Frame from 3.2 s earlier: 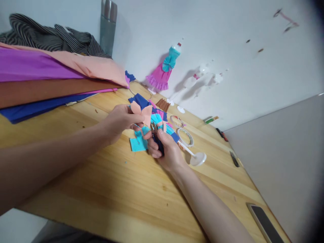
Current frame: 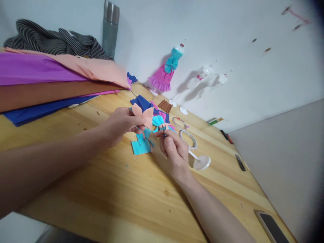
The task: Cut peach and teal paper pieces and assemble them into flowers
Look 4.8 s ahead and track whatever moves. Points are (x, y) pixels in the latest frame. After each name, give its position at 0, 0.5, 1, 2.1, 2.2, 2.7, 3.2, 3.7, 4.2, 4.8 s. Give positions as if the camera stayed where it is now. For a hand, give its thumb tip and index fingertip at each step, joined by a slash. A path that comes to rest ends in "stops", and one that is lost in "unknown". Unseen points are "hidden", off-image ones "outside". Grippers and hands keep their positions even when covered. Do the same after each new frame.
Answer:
small black scissors: (164, 133) (161, 135) (166, 133) (159, 138) (158, 138) (157, 137) stops
left hand: (146, 121)/(143, 123) (146, 122)/(144, 124) (146, 121)/(146, 123) (149, 125)/(148, 127) (149, 125)/(148, 128) (149, 127)/(148, 128) stops
right hand: (166, 136)/(154, 138) (162, 139)/(151, 141) (169, 137)/(154, 138) (156, 139)/(158, 130) (156, 139)/(158, 130) (155, 139)/(156, 132) stops

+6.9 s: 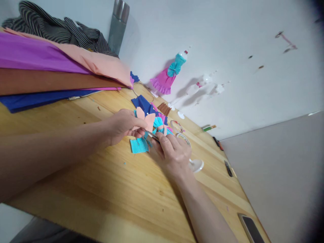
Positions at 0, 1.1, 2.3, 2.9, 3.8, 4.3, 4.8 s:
small black scissors: (154, 136) (154, 137) (160, 149) (168, 134) (160, 144) stops
right hand: (153, 139)/(156, 135) (153, 139)/(156, 136) (153, 149)/(153, 144) (162, 134)/(157, 135) (164, 132)/(147, 146) (160, 133)/(146, 146) (160, 132)/(145, 146)

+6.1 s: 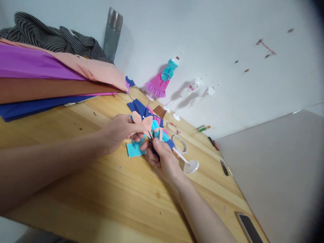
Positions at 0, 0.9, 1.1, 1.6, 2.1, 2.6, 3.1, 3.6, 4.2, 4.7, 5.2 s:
right hand: (153, 137)/(142, 149) (152, 137)/(145, 151) (153, 137)/(145, 151) (152, 136)/(145, 151) stops

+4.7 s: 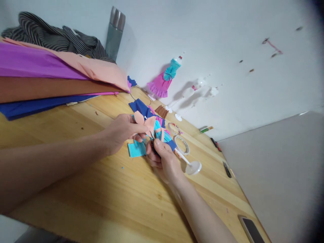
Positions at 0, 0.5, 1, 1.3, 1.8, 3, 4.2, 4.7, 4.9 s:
left hand: (149, 130)/(145, 131) (150, 130)/(146, 132) (151, 129)/(147, 132) (149, 130)/(145, 132) (150, 130)/(146, 132) (151, 134)/(147, 134) (151, 136)/(148, 137) (150, 136)/(149, 141) (150, 136)/(149, 140)

